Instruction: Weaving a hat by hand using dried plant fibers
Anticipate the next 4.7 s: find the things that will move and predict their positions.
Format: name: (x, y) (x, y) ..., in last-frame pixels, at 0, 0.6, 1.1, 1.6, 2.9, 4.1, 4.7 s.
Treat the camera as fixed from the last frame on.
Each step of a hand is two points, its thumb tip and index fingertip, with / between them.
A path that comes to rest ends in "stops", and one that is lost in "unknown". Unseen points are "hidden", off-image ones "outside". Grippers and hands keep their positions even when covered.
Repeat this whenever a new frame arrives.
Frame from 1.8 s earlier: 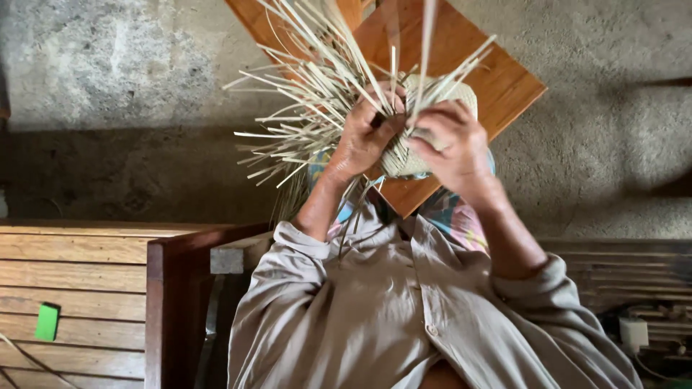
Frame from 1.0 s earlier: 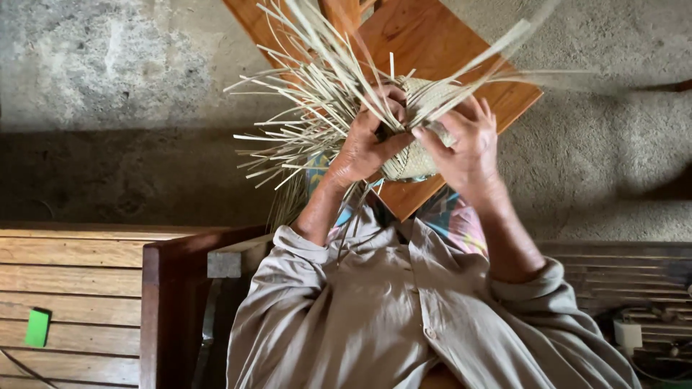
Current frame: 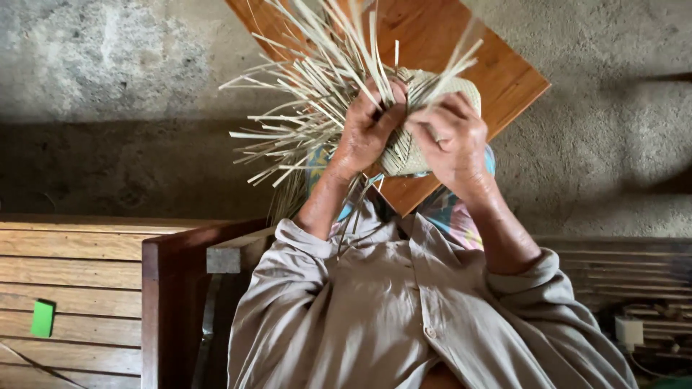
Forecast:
left hand: (405, 106)/(405, 101) (417, 127)/(407, 110) (414, 126)/(413, 111) (410, 123)/(409, 113) (419, 118)/(417, 103) (407, 102)/(403, 88) (414, 114)/(407, 97)
right hand: (411, 119)/(416, 120) (432, 103)/(438, 108) (412, 134)/(417, 126) (427, 92)/(429, 91) (410, 117)/(412, 112) (439, 92)/(446, 94) (452, 77)/(462, 99)

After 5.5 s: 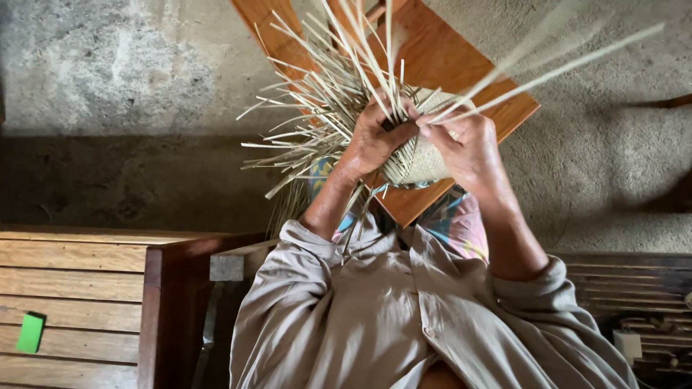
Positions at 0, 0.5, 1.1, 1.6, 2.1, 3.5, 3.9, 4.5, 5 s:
left hand: (423, 127)/(418, 114) (412, 116)/(404, 99) (419, 119)/(411, 102) (418, 121)/(409, 107) (425, 120)/(416, 105) (419, 118)/(411, 99) (419, 118)/(415, 101) (411, 115)/(413, 107) (410, 97)/(405, 105)
right hand: (408, 124)/(403, 118) (402, 95)/(399, 92) (441, 98)/(453, 112) (448, 94)/(458, 115) (420, 115)/(427, 110) (451, 77)/(460, 106) (418, 109)/(422, 102) (424, 75)/(430, 75) (426, 84)/(414, 73)

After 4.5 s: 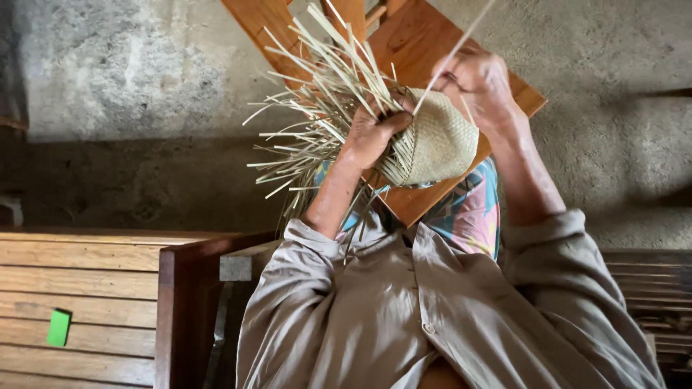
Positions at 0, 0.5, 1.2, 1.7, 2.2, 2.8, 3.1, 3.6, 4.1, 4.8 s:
left hand: (411, 119)/(412, 111) (409, 101)/(404, 109) (414, 115)/(410, 104) (415, 113)/(414, 106) (414, 115)/(412, 105) (416, 113)/(413, 107) (421, 116)/(416, 103) (411, 112)/(407, 112) (409, 97)/(400, 103) (393, 128)/(394, 114)
right hand: (423, 79)/(429, 79) (425, 88)/(412, 77) (431, 88)/(424, 91) (437, 96)/(444, 71) (430, 67)/(445, 105) (431, 86)/(439, 47) (421, 113)/(424, 107) (387, 86)/(390, 82) (443, 87)/(443, 85) (474, 158)/(473, 126)

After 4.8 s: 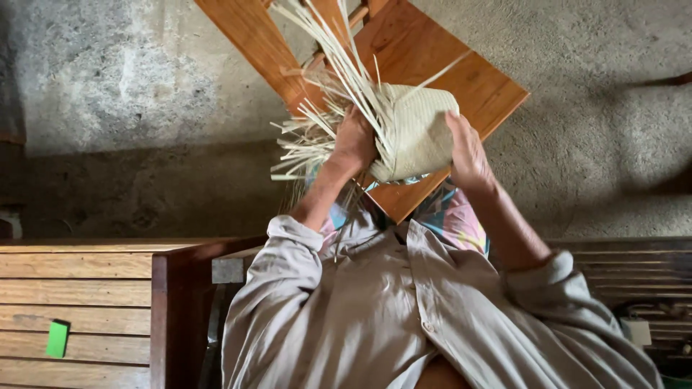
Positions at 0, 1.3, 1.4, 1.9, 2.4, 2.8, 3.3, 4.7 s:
partly woven straw hat with loose fibers: (402, 130) (389, 133) stops
left hand: (377, 122)/(378, 109) (373, 150)/(380, 139) (383, 148)/(381, 135) (396, 152)/(388, 138) (386, 140)/(381, 131) (380, 123)/(384, 125) (394, 130)/(385, 130) (396, 136)/(391, 130)
right hand: (457, 149)/(455, 117) (458, 108)/(460, 99) (453, 105)/(442, 103) (479, 63)/(479, 71) (439, 104)/(431, 102) (417, 154)/(413, 159) (414, 160)/(411, 163) (400, 157)/(399, 166)

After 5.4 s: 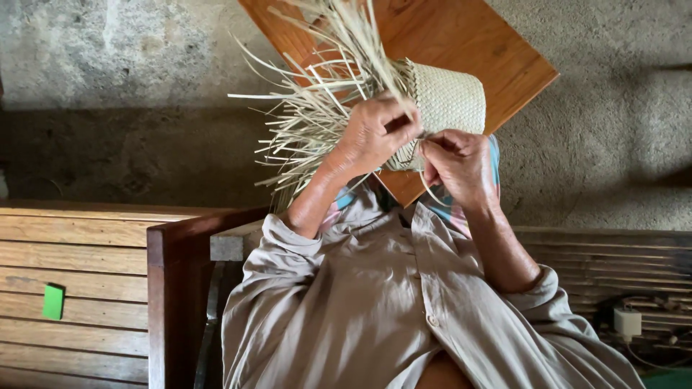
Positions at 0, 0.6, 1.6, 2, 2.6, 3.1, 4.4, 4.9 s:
left hand: (419, 124)/(419, 120) (417, 119)/(411, 113) (417, 116)/(410, 110) (409, 120)/(398, 118) (405, 124)/(412, 115) (419, 132)/(411, 125) (321, 38)/(318, 50) (283, 28)/(285, 34)
right hand: (424, 146)/(420, 153) (425, 140)/(420, 157) (423, 141)/(418, 151) (426, 143)/(419, 157) (419, 145)/(415, 152) (427, 135)/(425, 126) (420, 139)/(424, 136) (421, 144)/(423, 115)

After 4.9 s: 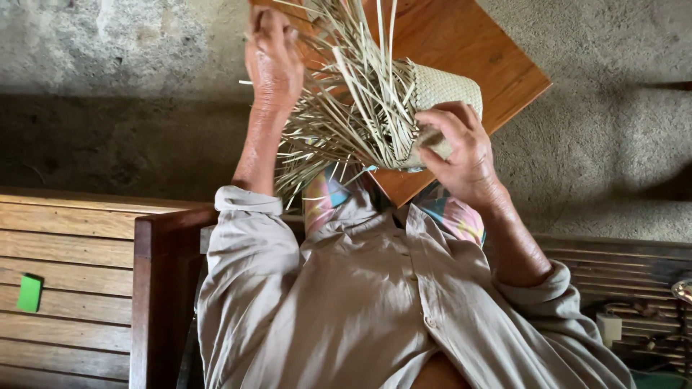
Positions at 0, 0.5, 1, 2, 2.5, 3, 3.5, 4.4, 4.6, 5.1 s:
left hand: (285, 25)/(287, 31) (282, 19)/(277, 31) (368, 64)/(367, 67) (399, 91)/(393, 84) (389, 81)/(389, 73) (305, 278)/(352, 262) (396, 168)/(368, 109) (417, 121)/(386, 94) (419, 100)/(403, 115) (419, 71)/(394, 80)
right hand: (417, 146)/(420, 118) (423, 155)/(414, 137) (430, 159)/(412, 140) (426, 155)/(412, 137) (424, 156)/(413, 133) (403, 121)/(416, 78) (443, 85)/(447, 71) (444, 93)/(446, 71) (443, 94)/(446, 71) (470, 95)/(482, 130)

